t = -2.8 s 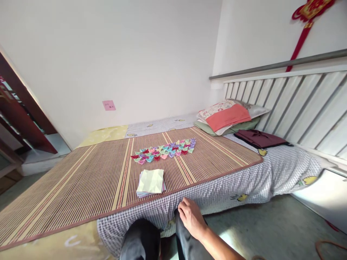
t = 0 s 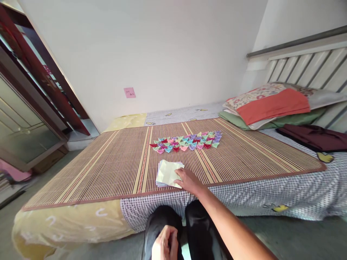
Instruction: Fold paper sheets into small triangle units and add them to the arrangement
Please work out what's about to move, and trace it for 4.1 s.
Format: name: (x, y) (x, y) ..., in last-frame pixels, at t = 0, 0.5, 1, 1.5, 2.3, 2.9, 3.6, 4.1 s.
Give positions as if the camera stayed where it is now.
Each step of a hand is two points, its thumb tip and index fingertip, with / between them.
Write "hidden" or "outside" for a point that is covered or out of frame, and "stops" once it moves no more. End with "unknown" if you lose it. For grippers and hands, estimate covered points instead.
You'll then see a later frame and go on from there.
pale yellow paper sheet: (170, 173) (170, 172) (170, 173) (198, 165) (211, 209) (210, 219) (216, 221) (223, 229)
left hand: (173, 230)/(177, 238) (173, 230)/(177, 238) (173, 230)/(176, 239) (179, 225)/(183, 233) (191, 211)/(188, 220) (188, 223)/(182, 218) (202, 223)/(195, 210) (201, 222)/(198, 217)
right hand: (172, 180)/(174, 176) (168, 185)/(171, 179) (169, 178)/(170, 175) (204, 165)/(198, 167) (227, 207)/(231, 219) (220, 216)/(215, 204) (230, 211)/(232, 210) (228, 220)/(230, 223)

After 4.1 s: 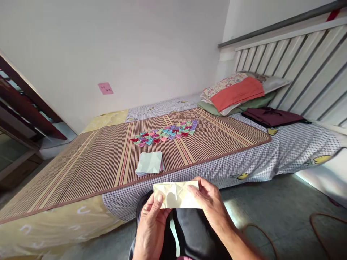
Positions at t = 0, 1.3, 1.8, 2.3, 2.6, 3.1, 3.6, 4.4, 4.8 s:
pale yellow paper sheet: (177, 195) (167, 201) (174, 202) (172, 197) (169, 199) (159, 194) (159, 194) (160, 198) (160, 194)
left hand: (164, 195)/(165, 193) (169, 198)/(169, 194) (176, 204)/(175, 211) (170, 197)/(174, 199) (171, 196)/(172, 192) (159, 191)/(157, 187) (162, 195)/(157, 191) (164, 197)/(161, 196) (168, 200)/(165, 200)
right hand: (185, 189)/(190, 192) (185, 183)/(183, 184) (177, 193)/(182, 200) (177, 188)/(181, 195) (176, 190)/(179, 196) (171, 194)/(179, 200) (181, 186)/(179, 188) (187, 204)/(170, 196) (175, 195)/(178, 205)

